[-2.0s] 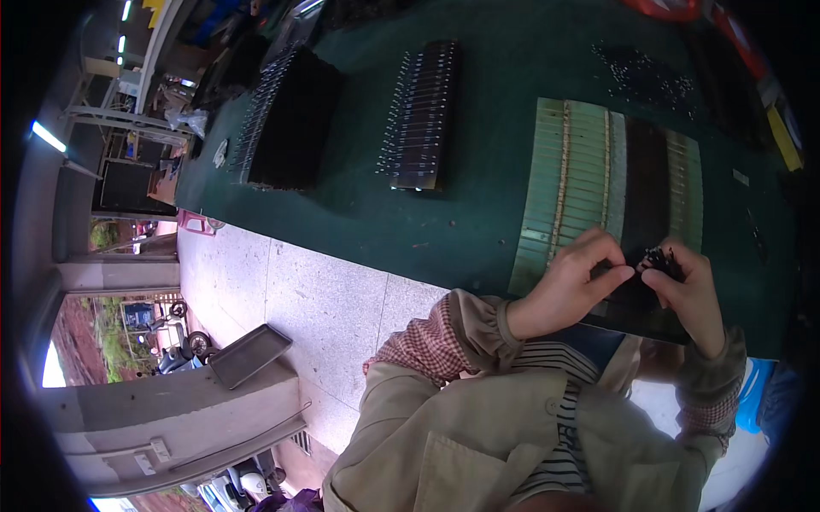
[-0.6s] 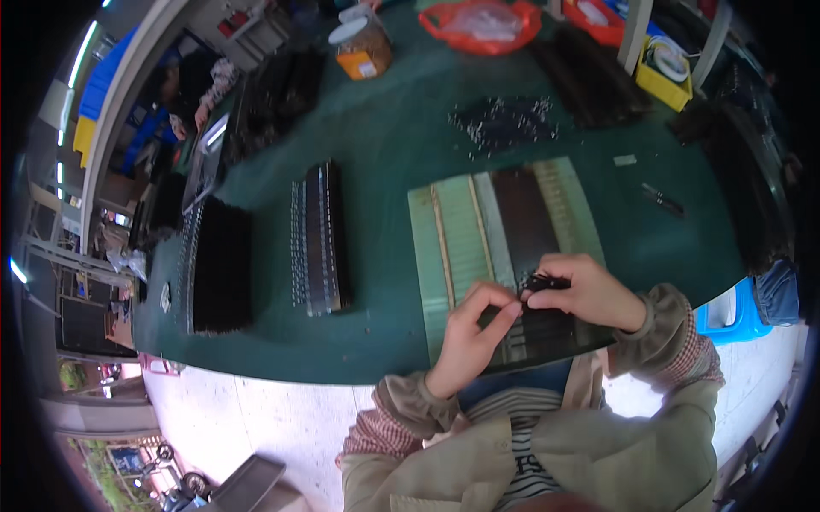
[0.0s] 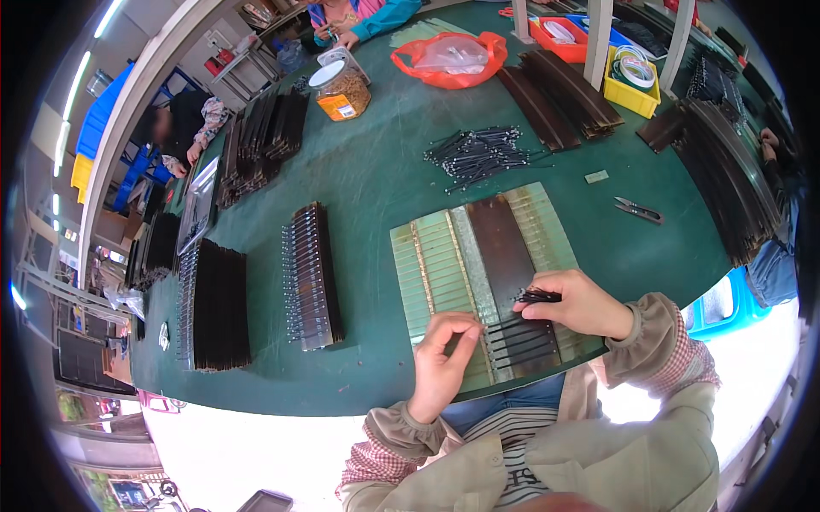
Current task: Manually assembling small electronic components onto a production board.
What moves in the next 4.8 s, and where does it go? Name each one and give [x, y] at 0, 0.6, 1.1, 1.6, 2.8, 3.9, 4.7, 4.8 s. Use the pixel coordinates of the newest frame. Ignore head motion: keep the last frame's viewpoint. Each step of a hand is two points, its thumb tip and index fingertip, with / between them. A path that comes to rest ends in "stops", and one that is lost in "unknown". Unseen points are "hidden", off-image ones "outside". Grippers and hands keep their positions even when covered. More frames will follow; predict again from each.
bundle of short black wires: [538, 296] [539, 288] [532, 299] [527, 302] [532, 280] [535, 275] [531, 276] [547, 266]
left hand: [473, 333]/[475, 327] [469, 337]/[474, 322] [484, 343]/[487, 317] [499, 325]/[494, 312] [491, 325]/[491, 298] [468, 324]/[469, 309] [484, 334]/[487, 302] [485, 329]/[486, 300]
right hand: [528, 314]/[522, 306] [528, 305]/[523, 295] [525, 308]/[521, 294] [520, 321]/[515, 316] [531, 293]/[527, 285] [526, 288]/[521, 279] [530, 282]/[531, 272] [538, 277]/[539, 269]

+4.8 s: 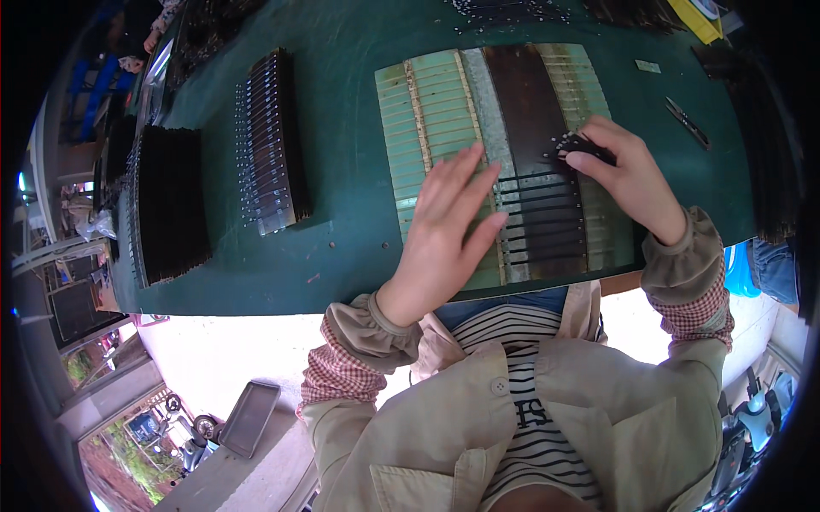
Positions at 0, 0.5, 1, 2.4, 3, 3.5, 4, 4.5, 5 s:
bundle of short black wires: [586, 148] [567, 147] [556, 149] [562, 136] [587, 121] [568, 123] [550, 129] [539, 130] [558, 111]
left hand: [496, 214]/[502, 175] [467, 187]/[468, 175] [495, 205]/[501, 172] [471, 185]/[475, 167] [491, 186]/[491, 151] [469, 161]/[470, 148] [488, 182]/[498, 151] [506, 158]/[505, 145] [467, 156]/[470, 143]
right hand: [572, 160]/[574, 150] [554, 161]/[553, 150] [548, 160]/[551, 145] [549, 151]/[550, 140] [569, 128]/[571, 119] [549, 137]/[545, 131] [540, 132]/[537, 121] [534, 142]/[529, 137] [544, 126]/[535, 117]

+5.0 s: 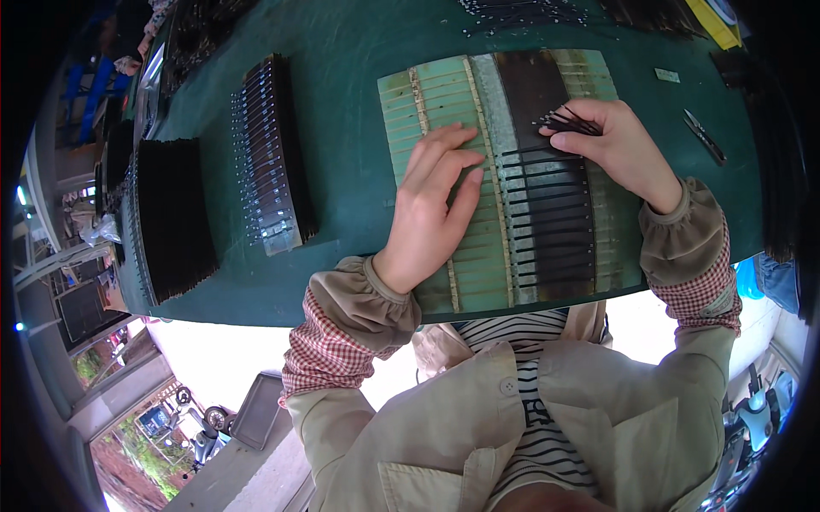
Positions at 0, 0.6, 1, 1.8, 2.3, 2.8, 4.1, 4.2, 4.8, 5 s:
bundle of short black wires: [570, 125] [595, 112] [575, 122] [558, 124] [567, 113] [569, 106] [565, 97] [561, 98] [547, 103] [561, 89]
left hand: [475, 173]/[478, 161] [496, 180]/[504, 147] [505, 158]/[501, 144] [489, 175]/[504, 145] [511, 142]/[509, 134] [464, 148]/[469, 133] [470, 142]/[472, 125] [477, 146]/[480, 124] [511, 123]/[511, 107] [490, 121]/[491, 111]
right hand: [555, 141]/[546, 131] [589, 125]/[589, 116] [559, 139]/[551, 129] [551, 132]/[554, 118] [551, 130]/[546, 123] [550, 119]/[544, 108] [549, 111]/[545, 98] [545, 111]/[539, 96] [547, 109]/[537, 107] [545, 104]/[539, 101]

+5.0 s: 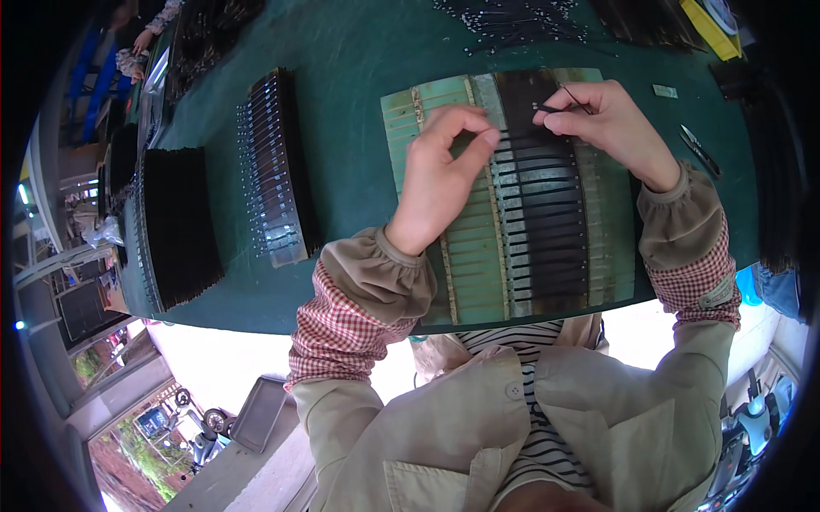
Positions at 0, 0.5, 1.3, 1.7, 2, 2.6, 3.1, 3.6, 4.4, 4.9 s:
bundle of short black wires: [560, 109] [548, 106] [550, 99] [548, 99] [552, 94] [566, 90] [564, 79] [552, 85] [547, 73] [537, 75]
left hand: [491, 140]/[491, 129] [465, 147]/[471, 128] [507, 120]/[507, 117] [485, 123]/[482, 119] [461, 133]/[463, 119] [481, 141]/[486, 113] [473, 113]/[474, 107] [472, 128]/[484, 105] [470, 101]/[474, 100] [458, 108]/[461, 98]
right hand: [544, 124]/[539, 119] [533, 116]/[533, 107] [540, 115]/[528, 106] [536, 112]/[528, 108] [537, 104]/[532, 98] [547, 101]/[555, 93] [543, 95]/[535, 93] [531, 99]/[526, 90] [539, 83]/[531, 77] [529, 83]/[524, 77]

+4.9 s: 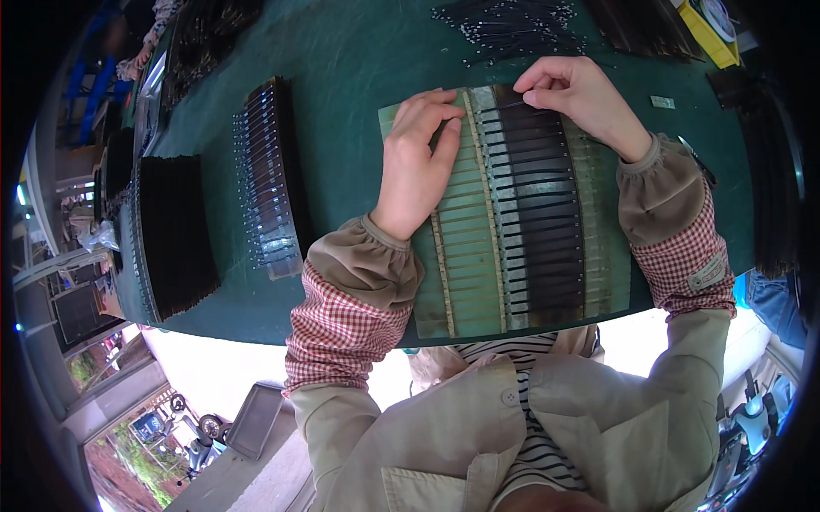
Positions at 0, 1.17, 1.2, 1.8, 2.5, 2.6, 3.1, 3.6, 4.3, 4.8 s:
bundle of short black wires: [536, 87] [604, 131] [604, 132] [537, 122] hidden hidden hidden hidden hidden hidden
roll of clear green tape: hidden [410, 351] [410, 351] [410, 351] [410, 351] [410, 351] [410, 351] [410, 351] [407, 360] [488, 394]
left hand: [456, 121]/[459, 110] [450, 127]/[455, 103] [451, 127]/[456, 103] [494, 130]/[504, 147] [459, 124]/[465, 107] [457, 124]/[463, 107] [466, 124]/[480, 94] [349, 354]/[328, 349] [390, 327]/[397, 324] [483, 349]/[481, 346]
right hand: [528, 96]/[523, 89] [614, 142]/[617, 131] [614, 143]/[615, 131] [548, 131]/[537, 124] [524, 90]/[520, 85] [521, 91]/[516, 86] [520, 83]/[522, 76] [587, 54]/[586, 52] [518, 78]/[526, 74] [578, 188]/[557, 181]

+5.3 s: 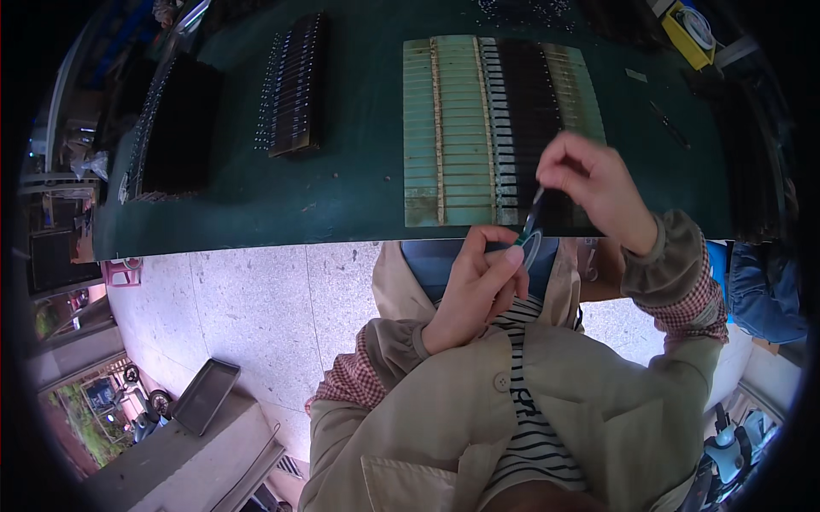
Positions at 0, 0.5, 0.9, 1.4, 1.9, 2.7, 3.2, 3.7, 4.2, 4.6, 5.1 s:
roll of clear green tape: [527, 250] [511, 275] [508, 279] [513, 281] [516, 280] [516, 278] [517, 276] hidden hidden hidden [516, 278]
left hand: [513, 246]/[516, 248] [523, 320]/[533, 308] [521, 328]/[529, 311] [527, 328]/[535, 312] stops
right hand: [542, 172]/[542, 174] [502, 37]/[499, 36] [502, 41]/[501, 38] [516, 49]/[505, 47] [543, 65]/[508, 47] [542, 94]/[508, 74] [541, 99]/[513, 80] [542, 117]/[515, 95] [547, 132]/[519, 108] [555, 139]/[523, 112] [552, 165]/[519, 134]

